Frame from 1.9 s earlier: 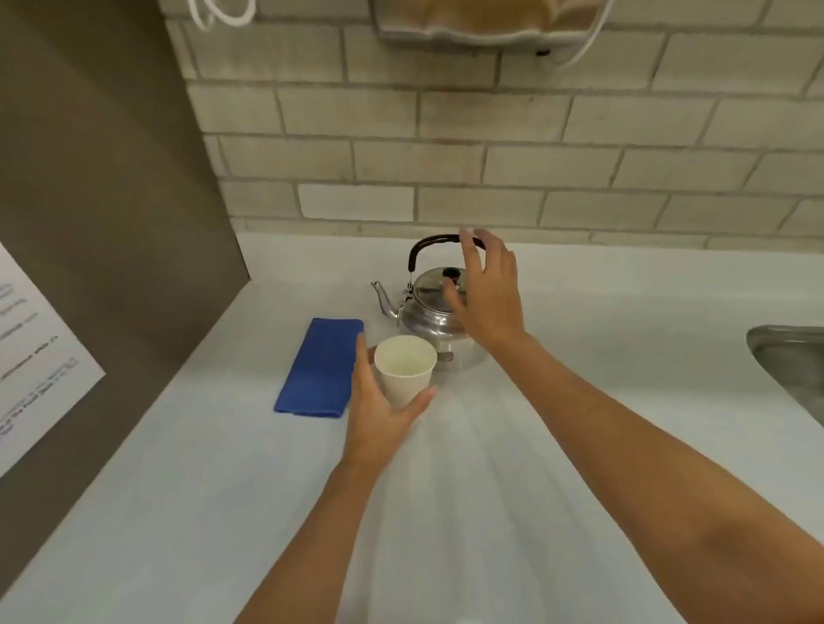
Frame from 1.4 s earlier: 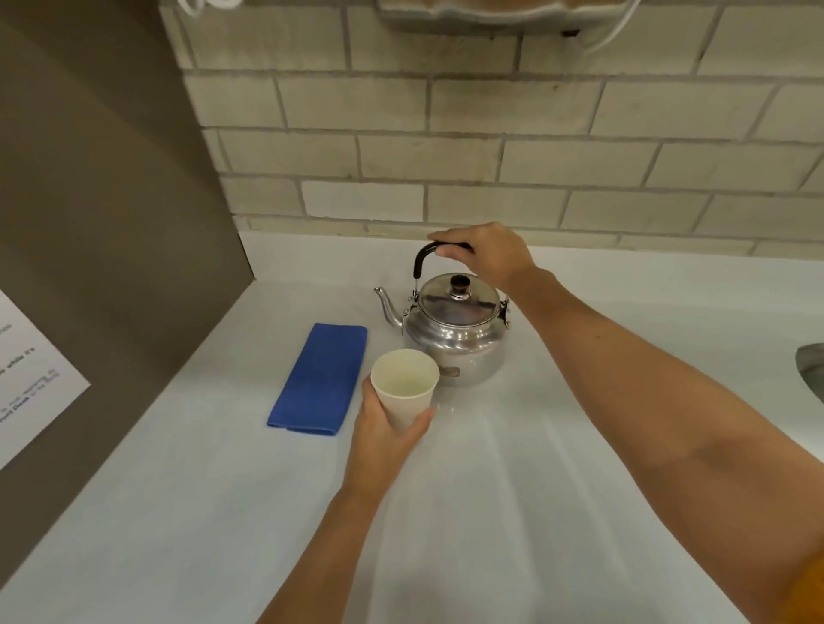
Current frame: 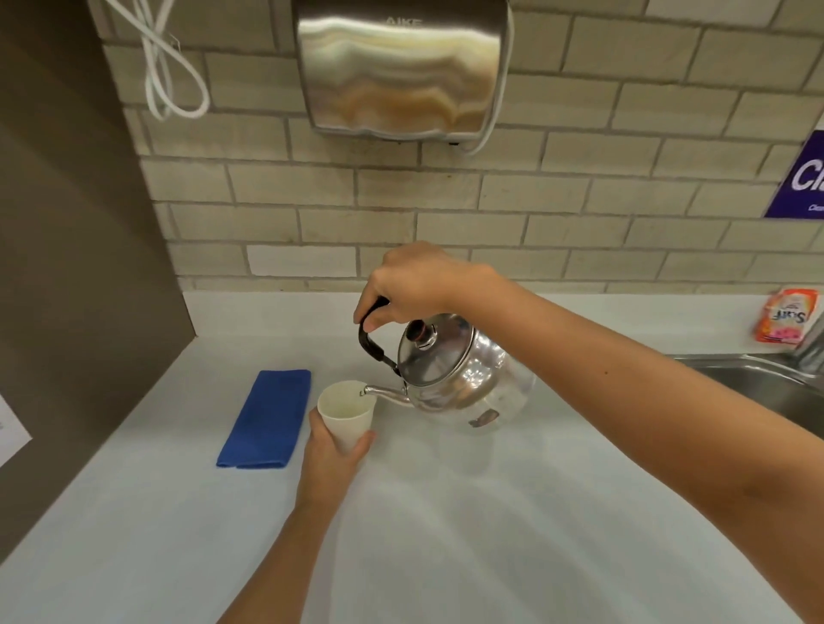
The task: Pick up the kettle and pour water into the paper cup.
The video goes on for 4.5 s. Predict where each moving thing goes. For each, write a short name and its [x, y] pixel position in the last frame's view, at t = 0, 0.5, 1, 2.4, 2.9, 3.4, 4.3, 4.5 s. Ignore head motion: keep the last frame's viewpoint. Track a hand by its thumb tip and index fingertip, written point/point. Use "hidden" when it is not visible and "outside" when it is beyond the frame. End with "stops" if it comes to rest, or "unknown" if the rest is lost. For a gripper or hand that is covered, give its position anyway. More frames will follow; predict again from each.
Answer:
silver kettle with black handle: [461, 369] [457, 361] [458, 359] [461, 356] [460, 356] [459, 356] [421, 347] [394, 352]
right hand: [365, 321]/[354, 314] [355, 324]/[345, 317] [351, 322]/[341, 317] [348, 319]/[341, 313] [347, 320]/[339, 314] [347, 318]/[340, 313] [395, 270]/[390, 263] [373, 280]/[369, 276]

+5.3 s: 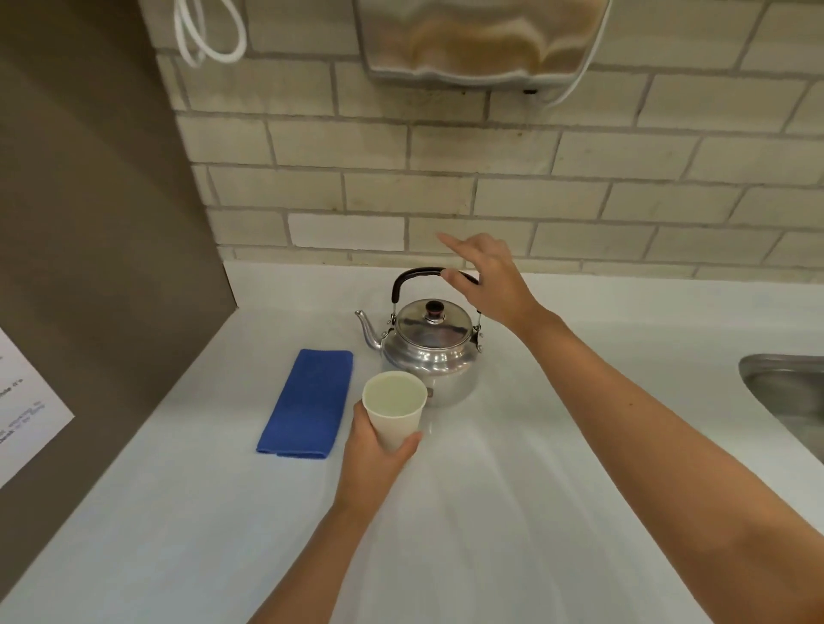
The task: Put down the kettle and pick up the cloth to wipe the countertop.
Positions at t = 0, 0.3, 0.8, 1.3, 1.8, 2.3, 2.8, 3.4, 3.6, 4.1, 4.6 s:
folded blue cloth: [308, 403] [308, 403] [317, 396] [285, 505] [436, 574] [515, 540] [521, 454] [545, 405] [564, 435] [494, 479] [487, 559]
left hand: [422, 436]/[379, 393] [374, 460]/[363, 412] [335, 373]/[339, 352] [305, 470]/[313, 430] [456, 535]/[433, 484] [532, 499]/[495, 459] [544, 424]/[521, 394] [570, 382]/[554, 358] [580, 408]/[565, 381] [513, 441]/[494, 409] [505, 507]/[480, 464]
right hand: [445, 274]/[443, 239] [472, 389]/[479, 353] [493, 458]/[497, 429] [492, 457]/[497, 423] [548, 490]/[547, 452] [610, 477]/[606, 441] [631, 464]/[625, 428] [630, 450]/[629, 414] [630, 443]/[626, 417] [583, 439]/[576, 414] [542, 454]/[539, 423]

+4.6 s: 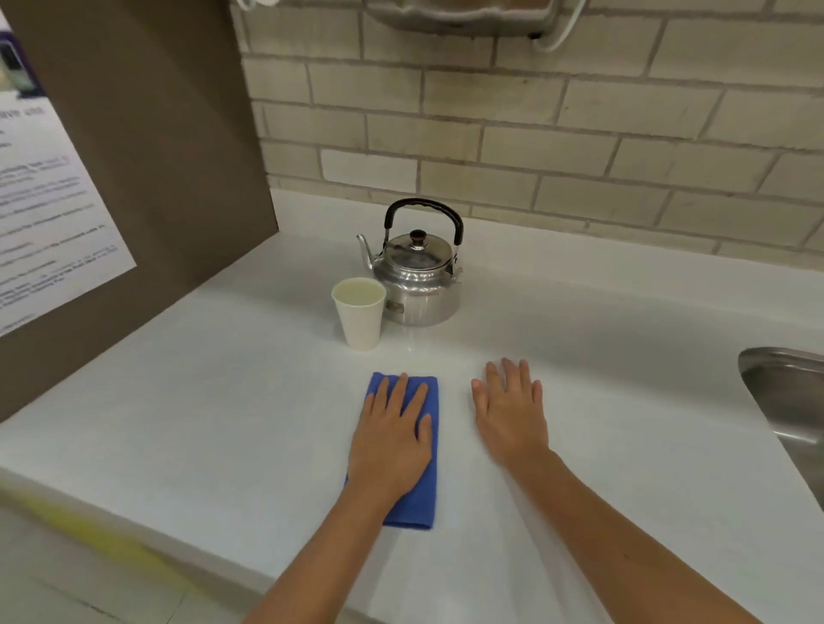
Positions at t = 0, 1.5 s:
folded blue cloth: [397, 448] [307, 307]
left hand: [424, 411]/[418, 375] [329, 288]/[330, 270]
right hand: [479, 383]/[492, 362] [435, 341]/[448, 330]

